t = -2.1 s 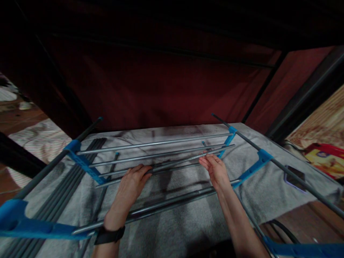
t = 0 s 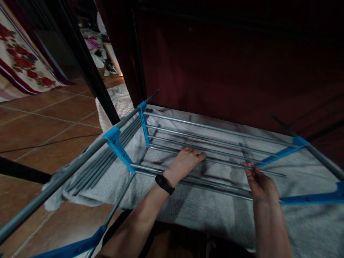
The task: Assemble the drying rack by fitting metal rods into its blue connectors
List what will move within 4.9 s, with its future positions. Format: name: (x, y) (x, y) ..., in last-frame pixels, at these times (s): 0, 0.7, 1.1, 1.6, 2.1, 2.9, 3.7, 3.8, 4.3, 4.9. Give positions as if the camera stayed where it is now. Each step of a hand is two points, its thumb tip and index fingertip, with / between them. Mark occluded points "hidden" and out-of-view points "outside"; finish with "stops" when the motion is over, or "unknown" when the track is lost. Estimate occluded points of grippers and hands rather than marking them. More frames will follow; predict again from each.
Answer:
gray metal rod: (209, 159) (207, 158) (198, 155) (204, 158) (205, 158) (205, 153) (199, 154) (200, 154) (201, 154) (205, 155)
left hand: (197, 160)/(206, 157) (195, 158)/(197, 157) (195, 156)/(196, 152) (193, 156)/(199, 155) (194, 156)/(199, 154) (200, 154)/(204, 151) (195, 156)/(198, 154) stops
right hand: (253, 171)/(258, 168) (257, 171)/(260, 166) (269, 176)/(269, 171) (279, 184)/(283, 177) (281, 184)/(277, 174) (277, 184)/(275, 173) (244, 163)/(247, 160) (238, 161)/(241, 159) (225, 158)/(228, 157) (226, 156)/(230, 162)

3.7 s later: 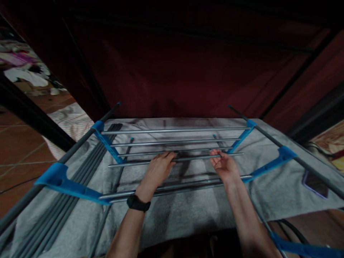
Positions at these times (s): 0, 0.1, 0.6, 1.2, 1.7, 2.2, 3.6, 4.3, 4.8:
gray metal rod: (177, 159) (178, 159) (178, 159) (181, 159) (191, 154) (192, 152) (196, 155) (184, 157) (178, 158)
left hand: (173, 162)/(175, 159) (174, 162)/(175, 160) (176, 162)/(177, 159) (175, 163)/(178, 158) (166, 160)/(168, 158) (153, 153)/(154, 151) (168, 161)/(173, 161) (176, 161)/(179, 158) (176, 162)/(179, 158)
right hand: (218, 154)/(219, 151) (213, 154)/(214, 152) (200, 156)/(203, 154) (199, 154)/(204, 158) (208, 149)/(212, 152) (217, 151)/(219, 149) (213, 153)/(215, 151) (202, 155)/(205, 153) (194, 157)/(195, 157)

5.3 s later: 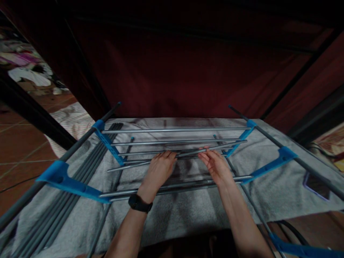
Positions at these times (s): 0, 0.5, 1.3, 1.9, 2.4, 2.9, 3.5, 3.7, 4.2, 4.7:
gray metal rod: (178, 156) (184, 142) (148, 123) (147, 139) (144, 139) (140, 140) (144, 143) (148, 145) (156, 147) (166, 148)
left hand: (175, 159)/(177, 156) (173, 152)/(176, 146) (162, 144)/(159, 141) (166, 144)/(160, 142) (167, 143)/(159, 139) (159, 140)/(157, 138) (158, 138)/(156, 141) (161, 140)/(159, 144) (163, 142)/(160, 147) (166, 143)/(163, 147)
right hand: (205, 149)/(208, 150) (206, 148)/(206, 146) (193, 156)/(190, 152) (183, 165)/(179, 156) (188, 162)/(182, 158) (201, 159)/(196, 153) (209, 156)/(204, 152) (213, 156)/(208, 151) (219, 153)/(220, 148) (232, 152)/(241, 148)

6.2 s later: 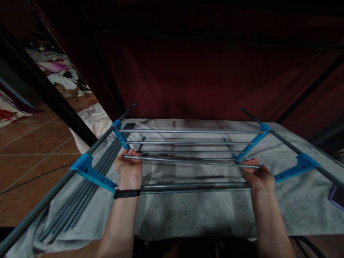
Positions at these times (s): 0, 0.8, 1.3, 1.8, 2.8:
right hand: (260, 167)/(260, 162) (253, 163)/(257, 161) (253, 162)/(254, 158) (252, 159)/(253, 157) (221, 158)/(226, 157)

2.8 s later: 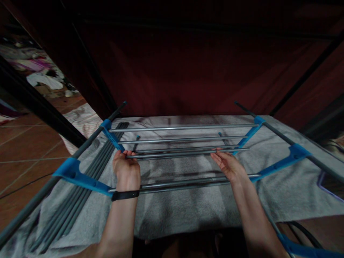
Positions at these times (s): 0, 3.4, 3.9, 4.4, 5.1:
gray metal rod: (188, 153) (211, 157) (209, 158) stops
right hand: (216, 153)/(221, 152) (229, 157)/(230, 154) (228, 157)/(229, 154) (227, 157)/(228, 154) (228, 154)/(228, 153)

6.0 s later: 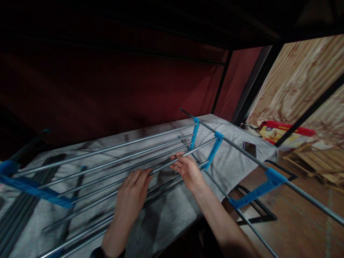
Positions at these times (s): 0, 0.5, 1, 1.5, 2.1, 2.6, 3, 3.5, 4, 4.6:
gray metal rod: (160, 168) (159, 169) (158, 170) (157, 170) (155, 171) (146, 177) (146, 178) (150, 176) stops
left hand: (152, 179)/(152, 172) (152, 181)/(152, 172) (152, 180)/(152, 171) (150, 181)/(152, 172) (150, 181)/(151, 171) (148, 183)/(153, 174) (148, 186)/(153, 175) (141, 185)/(149, 172) (135, 186)/(143, 173) (136, 184)/(144, 173)
right hand: (177, 157)/(178, 155) (177, 158)/(178, 156) (179, 159)/(180, 156) (180, 158)/(181, 155) (182, 157)/(183, 155) (182, 159)/(182, 157) (179, 160)/(178, 160) (177, 161)/(179, 161) (176, 161)/(175, 160) (172, 163)/(174, 161)

